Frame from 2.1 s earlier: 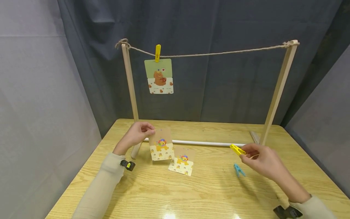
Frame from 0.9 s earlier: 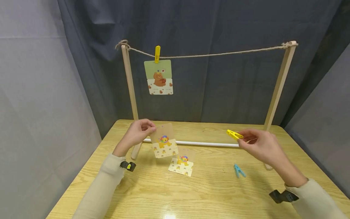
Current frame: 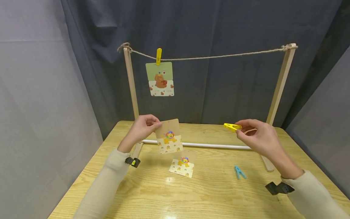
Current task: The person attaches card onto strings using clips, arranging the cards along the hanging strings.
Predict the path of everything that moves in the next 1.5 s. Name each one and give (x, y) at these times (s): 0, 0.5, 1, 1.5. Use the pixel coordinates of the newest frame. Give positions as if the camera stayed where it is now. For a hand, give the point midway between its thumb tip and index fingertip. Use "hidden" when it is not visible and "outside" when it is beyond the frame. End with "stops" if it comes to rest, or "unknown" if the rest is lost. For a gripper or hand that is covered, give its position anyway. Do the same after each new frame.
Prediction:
tan lion card: (169, 136) (172, 130) (176, 124) (179, 115)
yellow clothespin: (232, 127) (229, 121) (228, 117) (227, 111)
left hand: (167, 125) (170, 118) (174, 111) (177, 102)
right hand: (239, 128) (236, 122) (235, 117) (234, 112)

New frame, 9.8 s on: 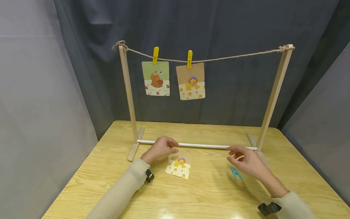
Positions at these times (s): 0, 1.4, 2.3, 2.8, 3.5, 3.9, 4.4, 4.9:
left hand: (184, 147) (183, 150) (182, 153) stops
right hand: (230, 151) (235, 165) (237, 170) (237, 171) (239, 173) (240, 172) stops

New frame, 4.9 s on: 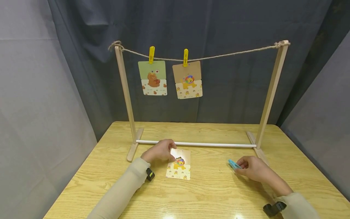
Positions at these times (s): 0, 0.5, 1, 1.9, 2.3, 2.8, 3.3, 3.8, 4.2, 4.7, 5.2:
tan lion card: (179, 164) (179, 164) (180, 163) (181, 162) (181, 162) (182, 160) (182, 157) (183, 153) (184, 152) (185, 150) (185, 147)
left hand: (181, 152) (181, 152) (181, 151) (182, 150) (183, 149) (183, 147) (183, 144) (184, 142) (184, 140) (185, 139) (185, 137)

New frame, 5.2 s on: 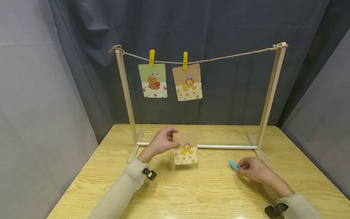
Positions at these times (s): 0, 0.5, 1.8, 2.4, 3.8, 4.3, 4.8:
tan lion card: (185, 148) (185, 145) (182, 137) (182, 136) (191, 124) (197, 117) (202, 113)
blue clothespin: (235, 166) (235, 165) (234, 160) (234, 155) (237, 145) (237, 141) (246, 130)
left hand: (185, 139) (184, 136) (182, 129) (182, 128) (189, 115) (195, 108) (197, 103)
right hand: (240, 168) (239, 166) (238, 160) (238, 155) (243, 146) (243, 141) (252, 131)

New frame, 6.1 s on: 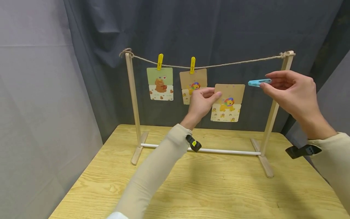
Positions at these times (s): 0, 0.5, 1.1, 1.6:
tan lion card: (227, 103) (227, 99) (230, 96) (231, 93)
blue clothespin: (259, 83) (255, 65) (256, 49) (251, 44)
left hand: (223, 93) (223, 89) (226, 86) (227, 84)
right hand: (267, 85) (265, 67) (265, 51) (261, 45)

